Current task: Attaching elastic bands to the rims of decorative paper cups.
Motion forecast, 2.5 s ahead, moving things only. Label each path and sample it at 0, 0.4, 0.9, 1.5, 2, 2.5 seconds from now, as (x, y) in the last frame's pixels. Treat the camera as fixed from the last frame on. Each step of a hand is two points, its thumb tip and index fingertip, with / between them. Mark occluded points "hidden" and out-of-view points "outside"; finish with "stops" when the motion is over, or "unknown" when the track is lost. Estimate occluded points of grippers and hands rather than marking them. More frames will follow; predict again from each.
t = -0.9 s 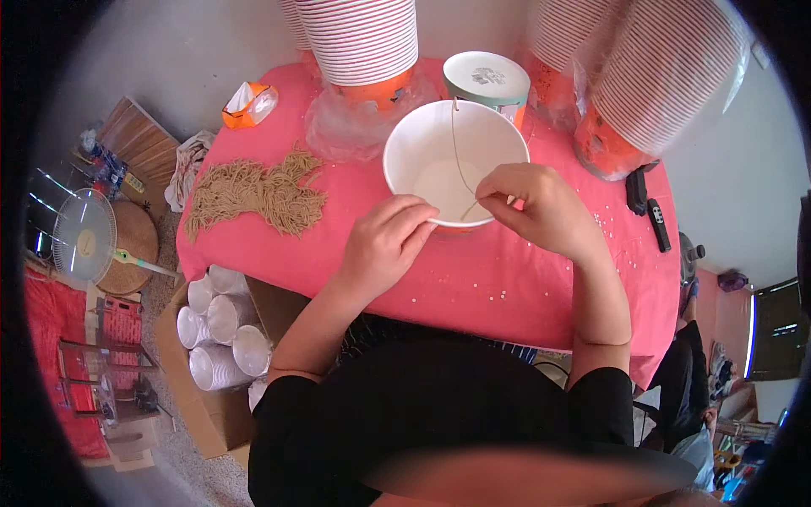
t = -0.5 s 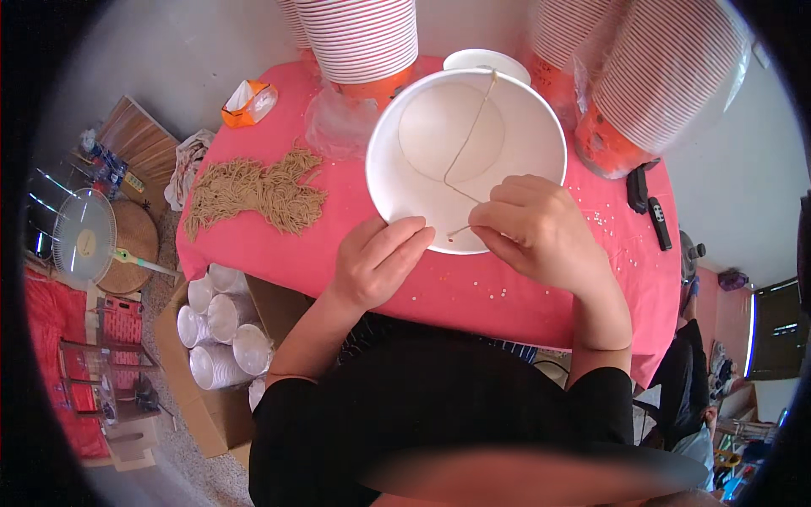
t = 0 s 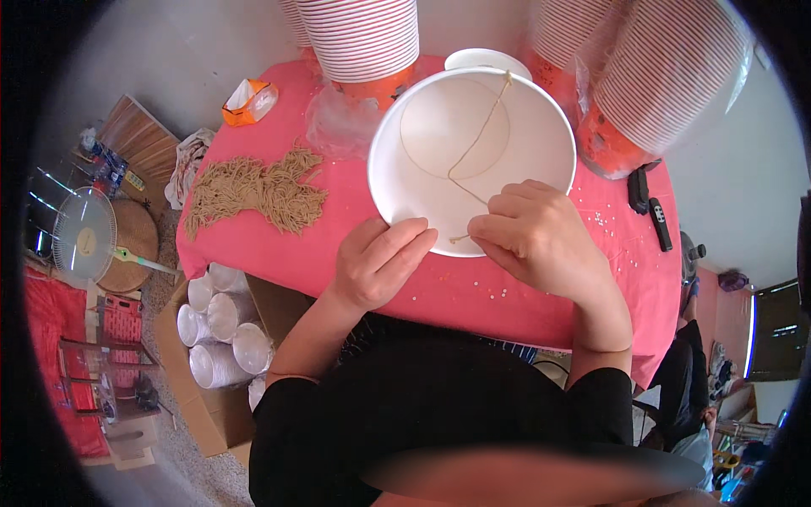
tan elastic cord: (450, 175) (450, 175) (454, 175) (455, 173) (458, 173) (474, 182)
right hand: (488, 240)/(492, 235) (484, 243)/(485, 239) (480, 246)/(481, 241) (481, 246)/(488, 243) (481, 243)/(475, 239) (475, 263)/(461, 241)

